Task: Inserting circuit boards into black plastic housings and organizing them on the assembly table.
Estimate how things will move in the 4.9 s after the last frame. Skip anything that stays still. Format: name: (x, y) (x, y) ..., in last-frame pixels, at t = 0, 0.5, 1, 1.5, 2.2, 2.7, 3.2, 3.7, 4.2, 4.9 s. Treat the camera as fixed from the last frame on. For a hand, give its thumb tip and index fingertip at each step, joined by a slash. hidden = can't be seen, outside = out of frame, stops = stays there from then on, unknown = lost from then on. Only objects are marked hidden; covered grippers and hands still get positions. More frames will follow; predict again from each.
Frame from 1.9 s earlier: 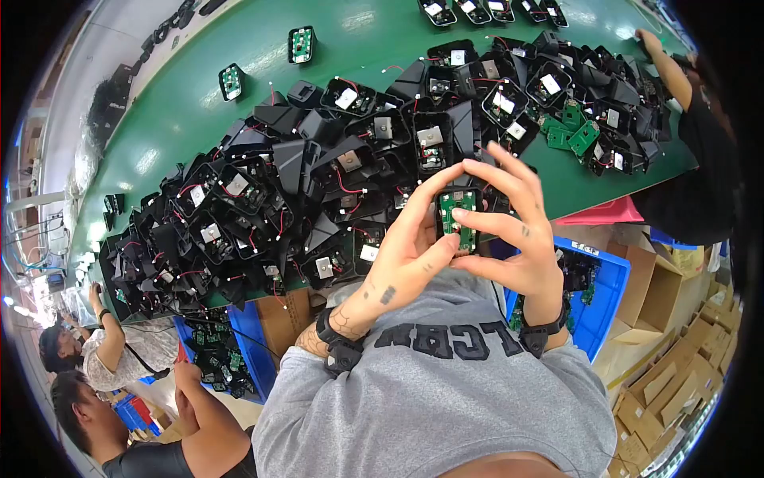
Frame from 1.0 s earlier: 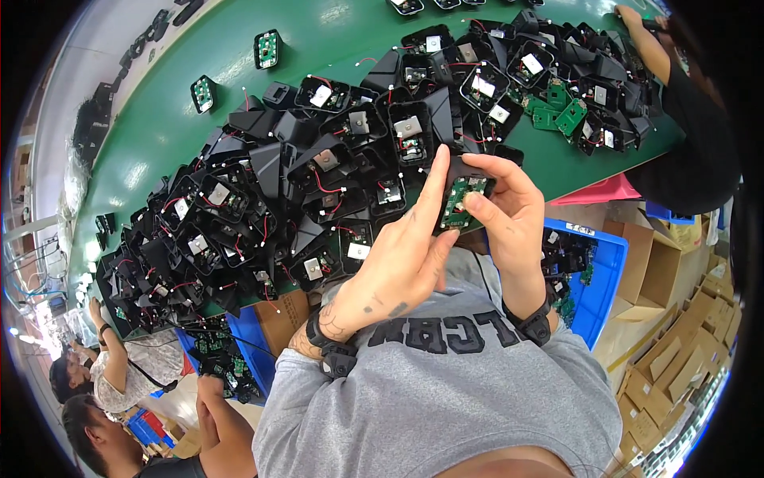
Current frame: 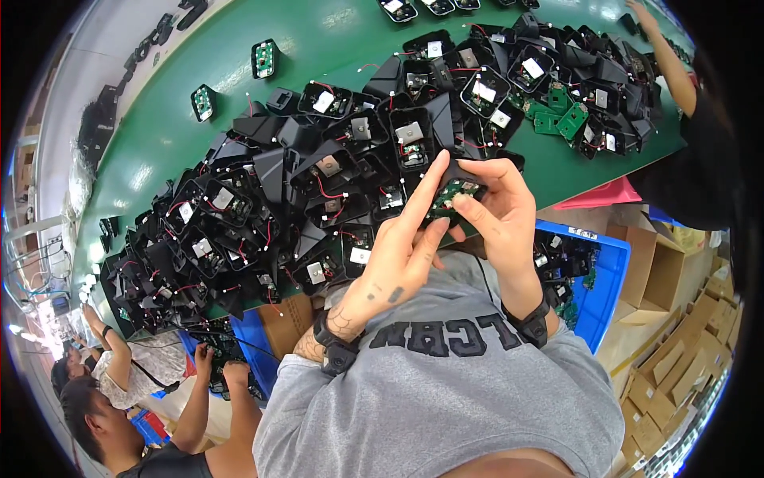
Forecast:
black housing with fitted green circuit board: (457, 194) (460, 190) (438, 172) (301, 7) outside stops
black plastic housing: (398, 8) (398, 8) (398, 8) (398, 8) (392, 9) (484, 146) (450, 184) (467, 183) (463, 185) (442, 188)
green circuit board: hidden hidden hidden hidden (533, 163) (554, 154) (554, 154) (578, 169) (494, 210) (475, 191)
left hand: (441, 225)/(434, 155) (452, 216)/(438, 151) (420, 210)/(410, 129) (306, 40)/(306, 30) (380, 19)/(364, 5) (459, 158)/(456, 106) (410, 193)/(411, 152) (436, 185)/(431, 150) (461, 192)/(447, 153) (461, 204)/(447, 159)
right hand: (455, 199)/(462, 165) (461, 198)/(467, 162) (506, 190)/(511, 150) (581, 136)/(586, 124) (519, 180)/(533, 156) (459, 192)/(474, 155) (554, 193)/(557, 183) (556, 201)/(570, 165) (495, 260)/(496, 214) (478, 235)/(484, 222)

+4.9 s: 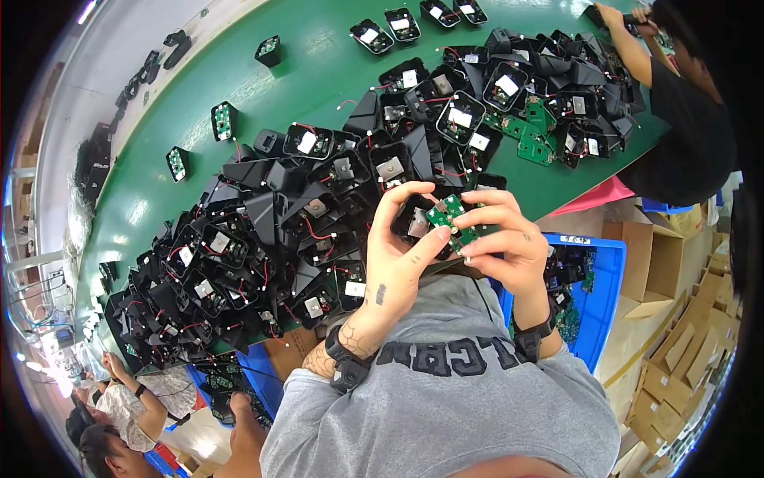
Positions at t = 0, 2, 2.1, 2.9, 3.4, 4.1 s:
black plastic housing: (421, 223) (439, 255) (439, 256) (425, 235) (442, 235) (457, 234)
green circuit board: (452, 223) (469, 228) (469, 228) (461, 243) (471, 240) (461, 236)
left hand: (445, 232)/(428, 189) (455, 243)/(458, 230) (454, 243)/(458, 230) (451, 239)/(426, 200) (456, 254)/(458, 199) (467, 261)/(453, 178)
right hand: (464, 260)/(468, 247) (467, 239)/(466, 242) (466, 239)/(466, 243) (466, 275)/(478, 229) (465, 277)/(476, 225) (466, 271)/(466, 235)

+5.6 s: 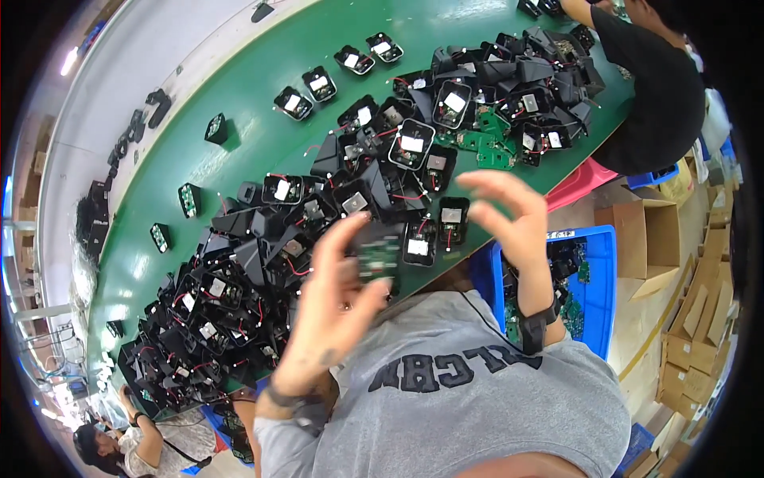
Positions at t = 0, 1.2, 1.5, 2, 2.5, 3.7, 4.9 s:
black plastic housing: (377, 253) (238, 145) stops
black plastic housing: (294, 104) (307, 113) (364, 217) (375, 267) (382, 267) (403, 252) (404, 269)
green circuit board: (378, 258) (263, 162) (242, 144) stops
green circuit board: hidden (487, 188) (476, 307) (398, 317) (485, 260) (415, 253) (425, 249)
left hand: (377, 282)/(354, 213) (298, 110)/(286, 96) (351, 202)/(360, 169) (376, 289)/(350, 231) (390, 277)/(374, 222) (413, 257)/(399, 213) (418, 261)/(409, 243)
right hand: (473, 212)/(470, 177) (490, 212)/(494, 173) (491, 338)/(449, 232) (418, 335)/(389, 301) (514, 286)/(480, 240) (433, 278)/(432, 269) (427, 269)/(433, 264)

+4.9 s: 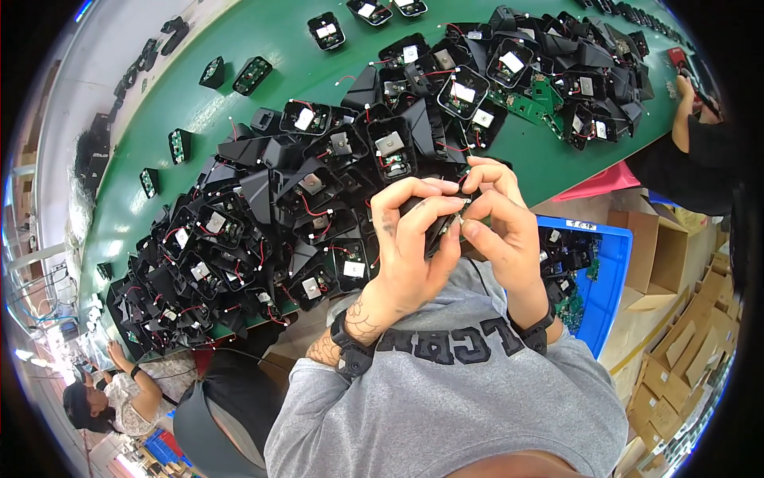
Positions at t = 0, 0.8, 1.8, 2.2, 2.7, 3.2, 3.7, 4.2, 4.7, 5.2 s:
black plastic housing: (434, 227) (435, 232) (439, 224) (439, 226) (445, 220) (463, 217) (463, 211) (472, 221) (457, 222) (252, 72)
green circuit board: (463, 209) (459, 216) (464, 224) (468, 229) (459, 228) (461, 217) (465, 212) (472, 224) (461, 224) (247, 62)
left hand: (453, 221)/(451, 199) (446, 229)/(450, 205) (454, 246)/(451, 180) (450, 248)/(453, 194) (441, 226)/(446, 167) (465, 244)/(449, 160) (467, 241)/(440, 153) (465, 249)/(455, 159) (457, 242)/(433, 165) (265, 91)/(247, 50)
right hand: (461, 232)/(467, 227) (459, 231)/(464, 219) (464, 256)/(476, 217) (464, 262)/(483, 221) (456, 263)/(466, 221) (468, 249)/(472, 219) (473, 247)/(473, 216) (474, 222)/(471, 167) (457, 224)/(451, 181) (520, 132)/(529, 106)

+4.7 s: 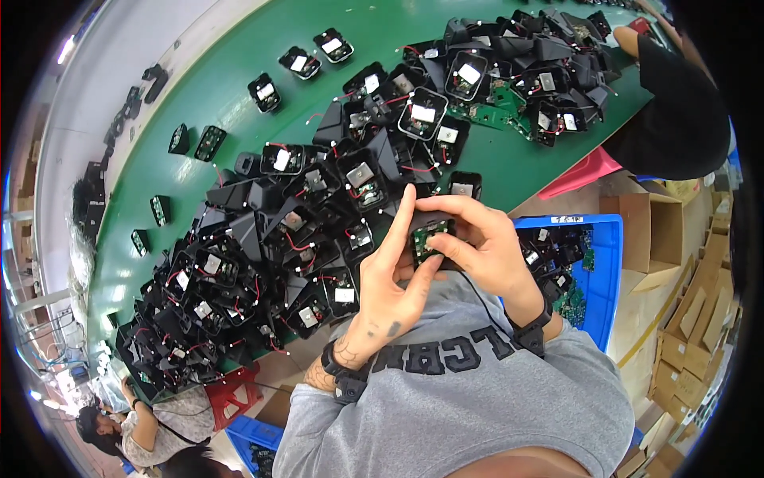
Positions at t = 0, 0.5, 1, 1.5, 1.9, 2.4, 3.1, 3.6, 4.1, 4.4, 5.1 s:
black plastic housing: (432, 239) (224, 123) (235, 117) (220, 134) (192, 173) stops
black plastic housing: (264, 93) (264, 93) (264, 93) (204, 99) (423, 249) (434, 248) (439, 238) (437, 239) (437, 236) (434, 231) (421, 239)
green circuit board: (432, 241) (225, 118) (215, 132) (203, 151) (192, 172) stops
green circuit board: hidden (489, 127) (517, 164) (497, 181) (505, 183) (495, 195) (462, 246) (463, 236) (471, 233) (452, 243) (438, 232)
left hand: (435, 258)/(401, 189) (241, 141)/(220, 103) (255, 101)/(240, 91) (192, 90)/(207, 68) (417, 258)/(403, 197) (427, 254)/(424, 205) (436, 249)/(422, 203) (441, 251)/(428, 205) (435, 245)/(422, 200) (432, 243)/(422, 200) (437, 240)/(423, 214)
right hand: (432, 242)/(420, 202) (489, 140)/(494, 113) (511, 164)/(521, 167) (504, 191)/(508, 185) (508, 194)/(514, 176) (514, 223)/(500, 193) (480, 287)/(468, 241) (485, 272)/(466, 226) (492, 270)/(471, 225) (477, 277)/(462, 244) (454, 245)/(459, 229)

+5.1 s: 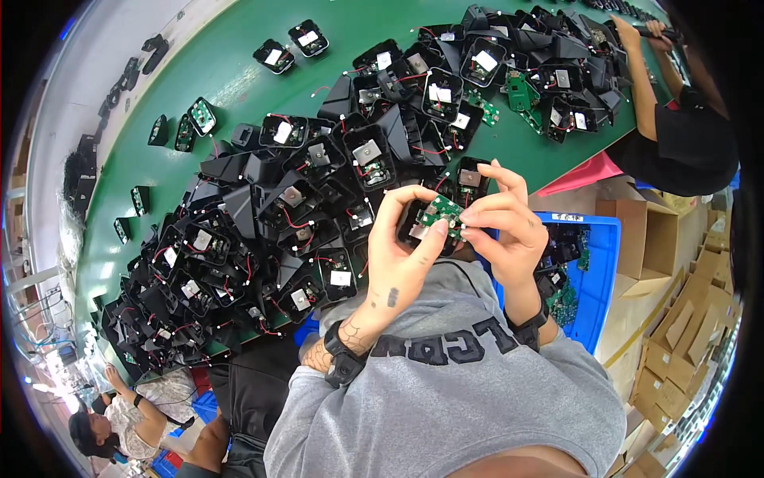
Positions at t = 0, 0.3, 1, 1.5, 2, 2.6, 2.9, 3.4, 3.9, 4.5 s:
black plastic housing: (424, 225) (417, 224) (434, 241) (436, 251) (442, 260) (444, 267) (439, 265) (433, 264) (446, 281) (411, 239)
green circuit board: (445, 217) (441, 215) (455, 206) (460, 213) (460, 214) (464, 220) (465, 219) (458, 219) (468, 230) (448, 227)
left hand: (444, 225)/(431, 197) (436, 220)/(423, 198) (449, 226)/(441, 211) (461, 238)/(447, 224) (465, 243)/(454, 228) (464, 250)/(459, 237) (459, 247)/(450, 234) (455, 248)/(447, 233) (462, 257)/(461, 247) (439, 235)/(429, 209)
right hand: (461, 233)/(468, 216) (458, 222)/(467, 214) (449, 220)/(458, 216) (467, 216)/(468, 221) (465, 216)/(468, 220) (468, 224)/(473, 207) (467, 227)/(473, 215) (462, 228)/(460, 219) (467, 236)/(474, 225) (465, 234)/(471, 216)

